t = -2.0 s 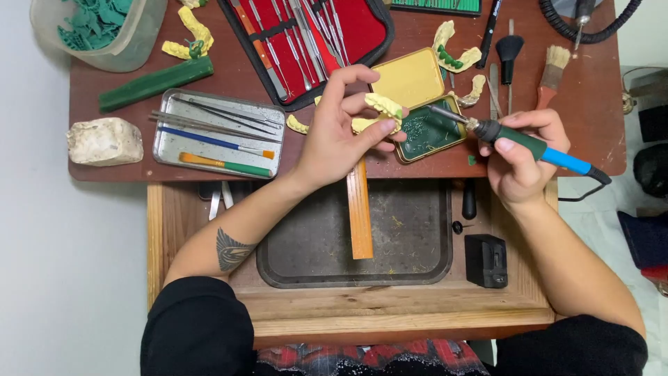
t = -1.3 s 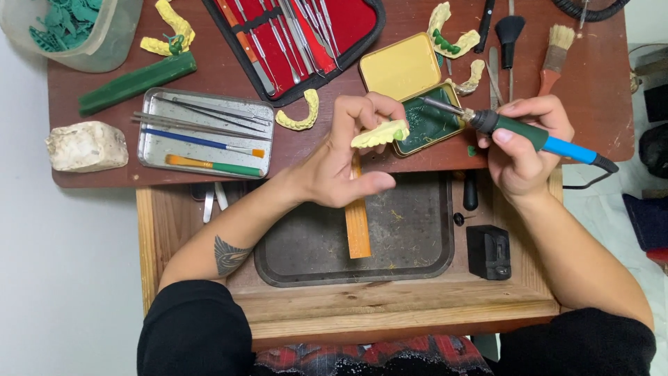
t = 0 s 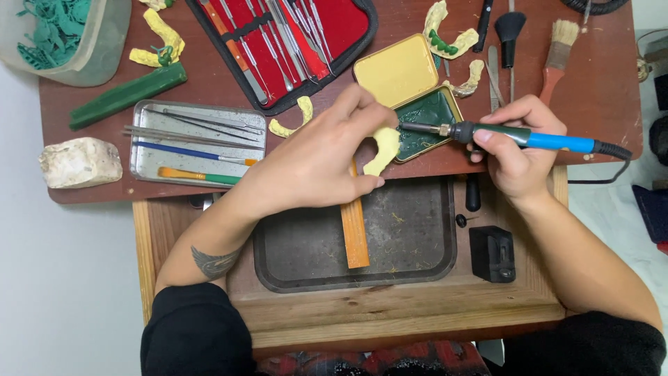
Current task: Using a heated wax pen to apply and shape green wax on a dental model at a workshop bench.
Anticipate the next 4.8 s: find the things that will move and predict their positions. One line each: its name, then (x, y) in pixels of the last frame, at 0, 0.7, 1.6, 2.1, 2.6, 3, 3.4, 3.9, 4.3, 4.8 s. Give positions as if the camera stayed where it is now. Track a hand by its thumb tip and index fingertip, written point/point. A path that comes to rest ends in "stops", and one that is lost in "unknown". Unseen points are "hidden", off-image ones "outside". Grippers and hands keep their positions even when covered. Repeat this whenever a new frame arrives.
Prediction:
blue and green heated wax pen: (511, 137) (509, 131) (509, 129) (509, 129) (512, 128) (509, 129) (525, 142) (515, 146) stops
left hand: (375, 181)/(392, 135) (368, 193)/(386, 140) (368, 190)/(384, 136) (371, 187)/(384, 135) (370, 187)/(382, 138) (372, 187)/(383, 138) (378, 179)/(389, 136) (381, 171)/(388, 135) stops
right hand: (478, 129)/(490, 126) (478, 122)/(486, 124) (479, 120)/(487, 126) (477, 118)/(486, 126) (479, 118)/(488, 125) (478, 118)/(488, 125) (502, 146)/(502, 127) (491, 153)/(493, 133) stops

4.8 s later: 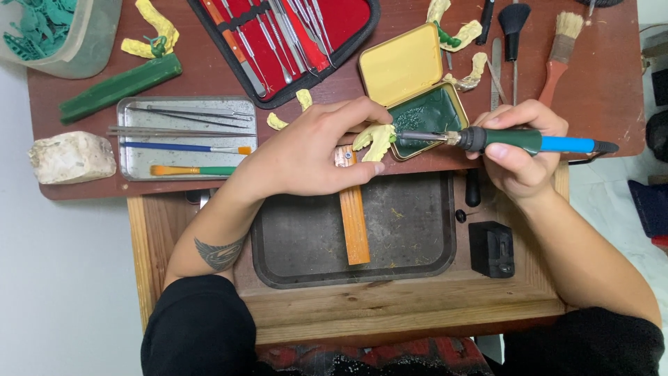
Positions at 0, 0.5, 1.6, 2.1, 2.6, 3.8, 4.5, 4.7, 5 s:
blue and green heated wax pen: (515, 140) (515, 140) (520, 139) (521, 132) (515, 129) stops
left hand: (381, 166)/(388, 128) (381, 166)/(390, 128) (380, 168)/(390, 131) (377, 180)/(389, 131) stops
right hand: (489, 148)/(492, 130) (490, 147)/(493, 129) (496, 143)/(499, 125) (490, 124)/(500, 124) (484, 118)/(494, 123) (485, 114)/(494, 123) stops

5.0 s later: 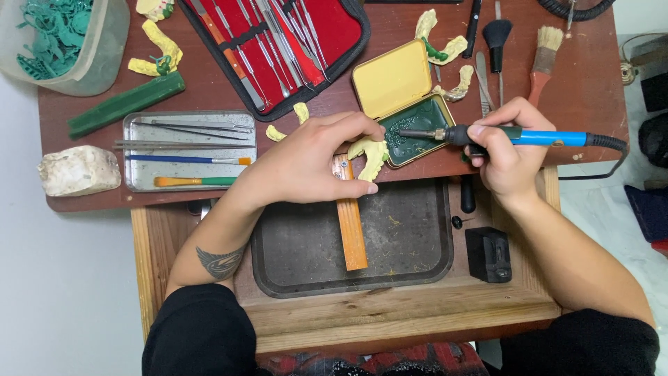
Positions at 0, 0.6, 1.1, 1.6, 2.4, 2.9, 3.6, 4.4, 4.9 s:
blue and green heated wax pen: (504, 136) (504, 152) (498, 156) (495, 156) (494, 157) (494, 157) (495, 157) (516, 141) (505, 137)
left hand: (371, 189)/(380, 141) (376, 189)/(374, 140) (379, 195)/(365, 145) (378, 196)/(366, 147) (378, 197)/(366, 148) (379, 197)/(367, 148) (379, 197)/(367, 148) (365, 203)/(378, 148) (365, 199)/(379, 153)
right hand: (477, 125)/(488, 133) (481, 156)/(484, 139) (476, 163)/(479, 144) (472, 163)/(476, 145) (473, 164)/(476, 145) (472, 165)/(475, 145) (474, 164)/(478, 146) (495, 140)/(500, 129) (477, 128)/(485, 129)

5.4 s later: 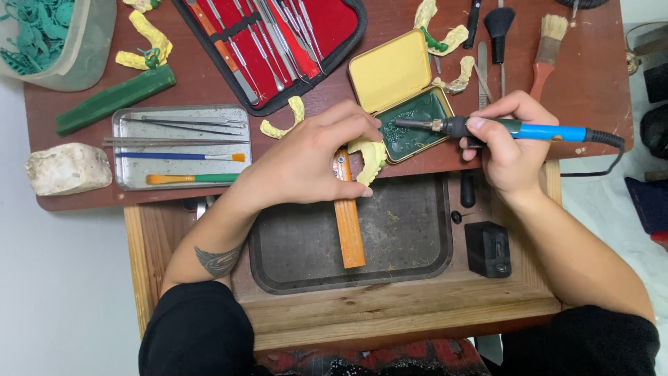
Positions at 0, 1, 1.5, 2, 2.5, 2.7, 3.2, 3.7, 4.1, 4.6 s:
yellow dental model with green wax: (373, 157) (373, 156) (373, 155) (373, 156) (373, 155) (373, 155) (373, 147) (371, 143) stops
blue and green heated wax pen: (503, 128) (503, 126) (505, 126) (504, 126) (505, 127) (503, 127) (518, 139) (508, 144) stops
left hand: (365, 194)/(378, 144) (365, 195)/(375, 145) (366, 195)/(376, 145) (367, 195)/(377, 143) (368, 196)/(376, 144) (368, 196)/(376, 144) (372, 183)/(381, 129) (376, 169)/(381, 128) stops
right hand: (474, 117)/(482, 124) (475, 114)/(483, 123) (475, 112)/(485, 124) (474, 114)/(483, 123) (477, 114)/(485, 124) (474, 113)/(482, 123) (497, 139)/(496, 123) (486, 150)/(487, 130) (483, 148)/(486, 130) (480, 148)/(484, 130)

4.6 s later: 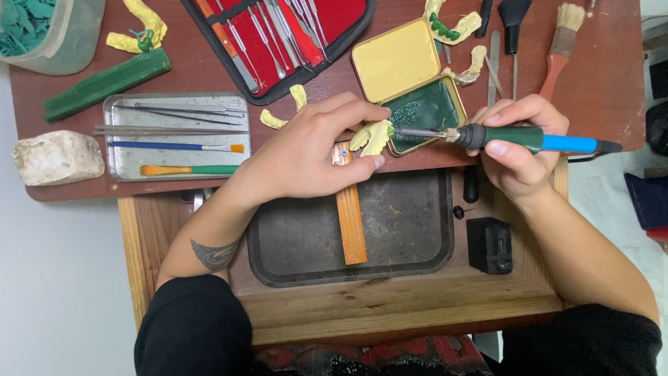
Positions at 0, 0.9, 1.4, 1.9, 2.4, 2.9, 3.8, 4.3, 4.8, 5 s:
yellow dental model with green wax: (374, 136) (374, 137) (375, 136) (375, 137) (375, 136) (384, 144) (386, 151) (372, 134) stops
blue and green heated wax pen: (514, 138) (514, 138) (514, 137) (513, 138) (512, 137) (536, 123) (537, 121) (528, 127) (513, 124) (514, 123)
left hand: (378, 160)/(388, 117) (380, 160)/(387, 118) (379, 161)/(388, 117) (380, 161)/(387, 119) (378, 161)/(387, 118) (379, 174)/(396, 125) (385, 175)/(393, 140) (379, 154)/(388, 115) (379, 145)/(388, 113) (379, 145)/(387, 111)
right hand: (489, 144)/(493, 125) (489, 144)/(493, 125) (488, 144)/(493, 124) (488, 143)/(494, 124) (489, 143)/(494, 124) (519, 126)/(517, 110) (516, 123)/(514, 107) (499, 117)/(508, 117) (482, 110)/(491, 114) (485, 109)/(494, 116)

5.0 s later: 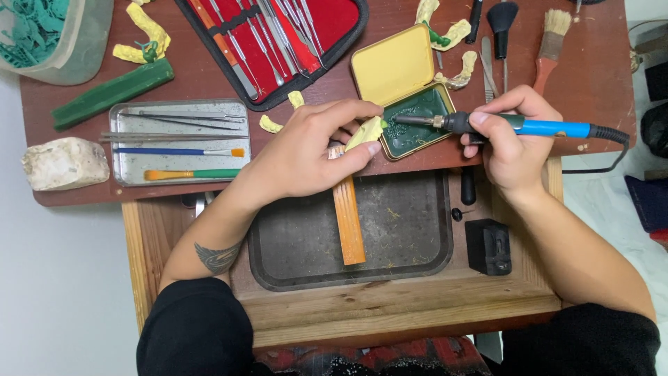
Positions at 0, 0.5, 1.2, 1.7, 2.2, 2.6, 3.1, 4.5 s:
right hand: (477, 112)/(486, 118) (479, 111)/(486, 118) (476, 111)/(484, 119) (479, 110)/(486, 118) (478, 111)/(487, 121) (480, 111)/(487, 120) (477, 109)/(484, 119) (484, 137)/(486, 121)

